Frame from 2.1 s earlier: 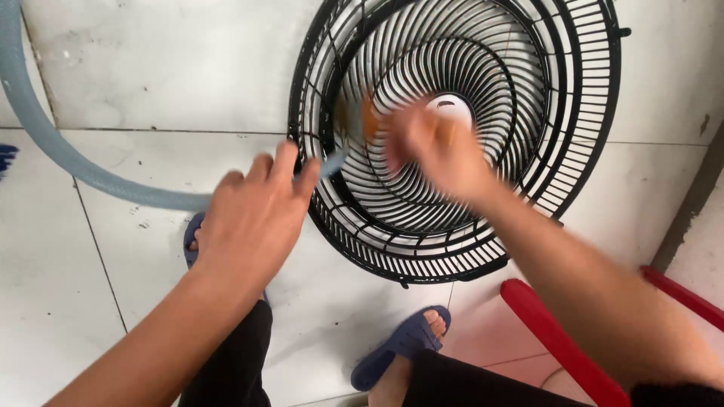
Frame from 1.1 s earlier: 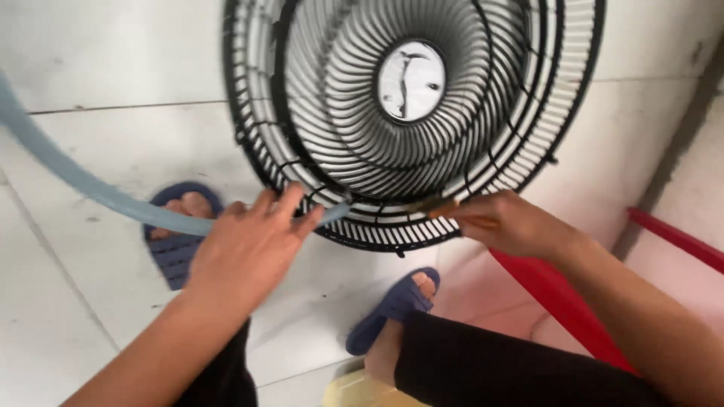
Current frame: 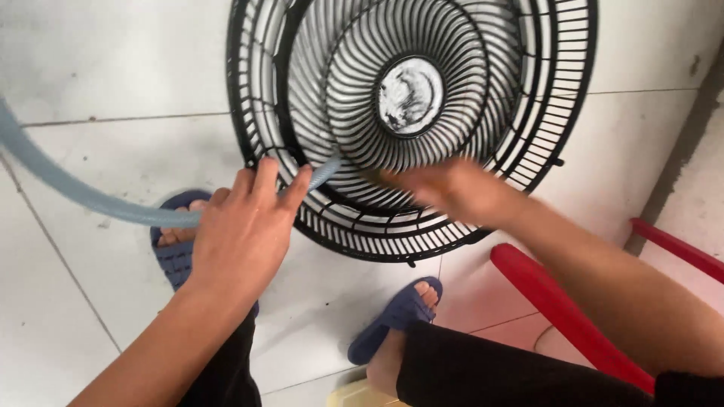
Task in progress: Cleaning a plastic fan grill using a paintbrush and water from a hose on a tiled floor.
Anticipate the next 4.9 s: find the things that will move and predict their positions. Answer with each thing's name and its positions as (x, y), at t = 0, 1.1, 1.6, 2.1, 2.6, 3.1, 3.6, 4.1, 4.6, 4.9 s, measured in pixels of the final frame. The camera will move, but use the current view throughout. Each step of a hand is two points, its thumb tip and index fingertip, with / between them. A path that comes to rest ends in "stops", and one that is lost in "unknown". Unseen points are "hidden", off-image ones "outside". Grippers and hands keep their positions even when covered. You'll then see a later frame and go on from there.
black round plastic fan grill: (411, 96) (407, 97) (406, 101) (388, 108) (384, 110) (421, 84) stops
light blue water hose: (104, 205) (101, 199) (110, 200) (145, 219) (103, 226) (180, 207) (175, 210) (162, 208) (171, 213) (171, 210)
orange-handled paintbrush: (398, 180) (425, 155) (418, 146) (396, 159) (396, 179) (448, 140) (456, 120) (461, 121) (455, 138) (444, 132)
left hand: (262, 213)/(303, 172) (267, 217)/(304, 178) (268, 220)/(304, 180) (307, 252)/(343, 224) (259, 250)/(294, 214) (327, 246)/(363, 222) (336, 243)/(356, 216) (304, 247)/(342, 218) stops
right hand: (406, 194)/(380, 174) (440, 162)/(422, 150) (412, 163)/(407, 154) (392, 170)/(380, 167) (406, 178)/(393, 174) (461, 143)/(435, 142) (472, 125)/(447, 123) (484, 116)/(461, 121) (435, 139)/(407, 112) (432, 131)/(407, 106)

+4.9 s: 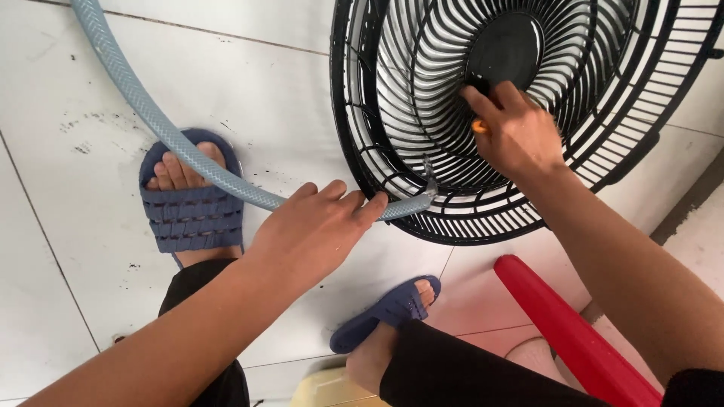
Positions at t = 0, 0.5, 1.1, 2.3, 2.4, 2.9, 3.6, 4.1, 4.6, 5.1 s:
black round plastic fan grill: (506, 59) (507, 57) (498, 56) (511, 54) (509, 55) (509, 63) (509, 60) (508, 53) (521, 44) (523, 45)
light blue water hose: (190, 156) (181, 148) (192, 156) (196, 133) (197, 133) (177, 145) (176, 148) (177, 146) (189, 147) (186, 148)
orange-handled paintbrush: (498, 127) (494, 127) (502, 122) (526, 160) (510, 158) (485, 119) (519, 97) (510, 100) (537, 82) (532, 85)
left hand: (337, 222)/(375, 198) (336, 215)/(371, 193) (345, 218)/(378, 194) (378, 226)/(430, 184) (386, 229)/(431, 187) (350, 218)/(392, 174) (340, 215)/(371, 185) (368, 208)/(368, 193) (360, 215)/(391, 198) (367, 209)/(385, 197)
right hand: (483, 123)/(465, 90) (472, 123)/(447, 101) (481, 110)/(466, 91) (494, 149)/(493, 150) (484, 140)/(474, 162) (495, 106)/(476, 123) (521, 73)/(505, 115) (526, 77)/(516, 98) (555, 40)/(526, 79) (553, 50)/(527, 75)

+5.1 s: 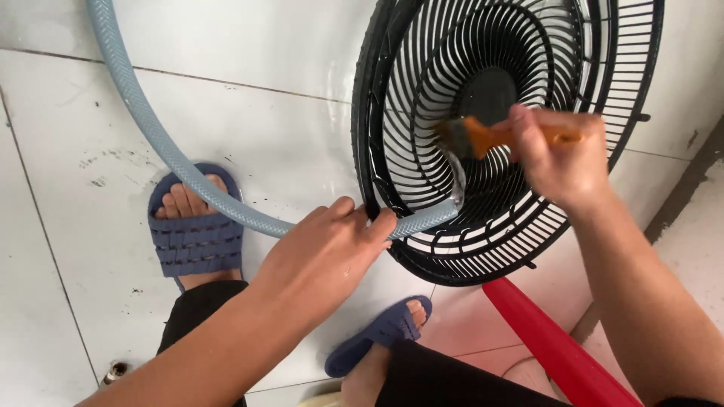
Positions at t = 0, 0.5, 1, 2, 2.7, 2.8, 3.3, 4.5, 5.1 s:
light blue water hose: (201, 188) (198, 184) (194, 180) (180, 169) (178, 170) (186, 175) (174, 176) (174, 169) (169, 167)
orange-handled paintbrush: (501, 137) (487, 151) (469, 151) (487, 155) (477, 183) (472, 197) (521, 155) (513, 172) (479, 194)
left hand: (359, 241)/(375, 230) (363, 239)/(373, 228) (366, 243)/(371, 229) (366, 248)/(359, 237) (363, 240)/(357, 236) (363, 242)/(355, 238) (365, 247)/(357, 237) (363, 238)/(353, 234) (360, 234)/(347, 230)
right hand: (516, 112)/(497, 127) (507, 119)/(485, 140) (484, 145)/(475, 171) (503, 150)/(480, 161) (481, 189)/(483, 207) (492, 189)/(476, 181) (537, 133)/(513, 152) (520, 170)/(514, 168) (483, 191)/(467, 180)

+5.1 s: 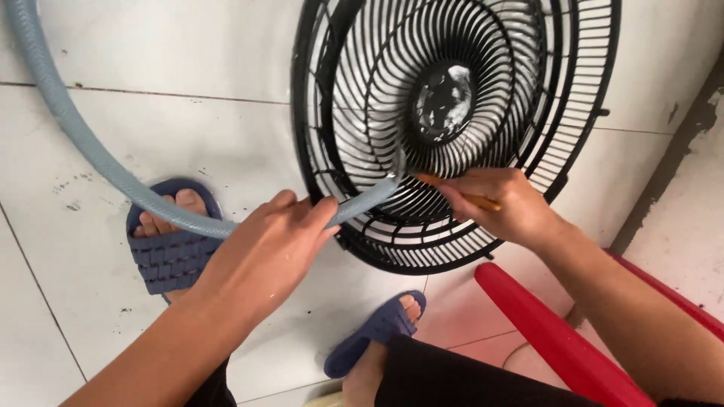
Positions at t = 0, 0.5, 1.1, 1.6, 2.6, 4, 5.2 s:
black round plastic fan grill: (446, 102) (437, 98) (442, 89) (447, 80) (427, 92) (435, 83) (430, 61)
light blue water hose: (127, 184) (104, 152) (97, 174) (98, 162) (89, 167) (85, 154) (78, 147)
orange-handled paintbrush: (446, 188) (463, 159) (462, 136) (464, 128) (436, 142) (433, 152) (453, 108)
left hand: (330, 237)/(317, 234) (286, 172)/(282, 151) (305, 215)/(313, 199) (317, 210)/(303, 202) (286, 215)/(290, 182) (292, 199)/(290, 188) (284, 211)/(292, 207)
right hand: (449, 185)/(434, 174) (467, 161)/(460, 177) (453, 146)/(440, 139) (467, 115)/(451, 133) (434, 135)/(427, 147) (430, 148)/(401, 147) (451, 108)/(434, 122)

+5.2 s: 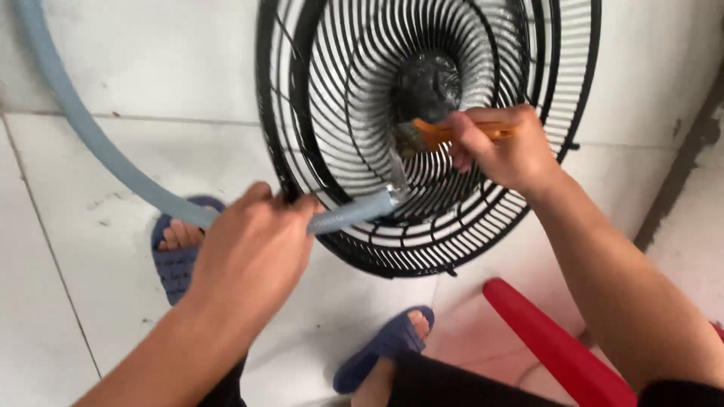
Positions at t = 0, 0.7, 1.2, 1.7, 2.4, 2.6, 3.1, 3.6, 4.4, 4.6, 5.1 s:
black round plastic fan grill: (428, 93) (419, 106) (417, 99) (416, 104) (418, 96) (413, 88) (417, 104) (455, 131) (448, 136) (437, 135) (437, 141)
light blue water hose: (128, 175) (121, 177) (98, 185) (88, 180) (111, 189) (104, 185) (121, 186) (175, 168) (139, 125) (103, 83) (108, 58)
orange-handled paintbrush: (450, 133) (434, 158) (432, 155) (454, 158) (429, 161) (430, 139) (443, 154) (505, 184) (515, 140) (472, 156) (406, 154)
left hand: (298, 228)/(306, 224) (284, 224)/(289, 205) (263, 216)/(275, 208) (248, 216)/(281, 162) (276, 239)/(290, 216) (277, 240)/(284, 222) (268, 233)/(281, 225) (294, 219)/(308, 210) (293, 220)/(304, 209) (286, 228)/(300, 209) (280, 225)/(291, 222)
right hand: (448, 134)/(434, 145) (436, 153)/(435, 174) (428, 152)/(421, 168) (465, 146)/(457, 169) (423, 155)/(415, 166) (426, 150)/(415, 150) (442, 164)/(430, 167) (499, 189)/(487, 182) (508, 132)/(490, 154) (501, 154)/(476, 154) (410, 144)/(381, 125)

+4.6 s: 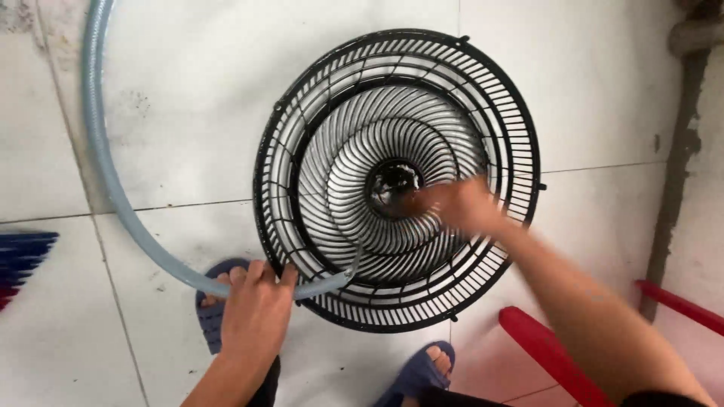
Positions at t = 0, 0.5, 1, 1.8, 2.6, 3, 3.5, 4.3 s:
light blue water hose: (124, 213) (127, 194) (127, 210) (128, 134) (211, 193) (217, 175) (211, 188) (207, 239)
orange-handled paintbrush: (421, 200) (364, 212) (425, 254) (347, 198) (354, 130) (396, 67) (370, 89) (448, 243)
left hand: (277, 291)/(287, 273) (273, 289)/(283, 284) (281, 289)/(289, 281) (319, 321)/(284, 306) (362, 384)/(341, 361) (378, 387)/(351, 344) (368, 404)/(341, 371) outside
right hand: (443, 195)/(425, 197) (364, 203)/(335, 194) (421, 261)/(422, 266) (345, 231)/(346, 243) (366, 173)/(352, 162) (379, 103)/(367, 86) (398, 134)/(390, 121) (432, 253)/(419, 250)

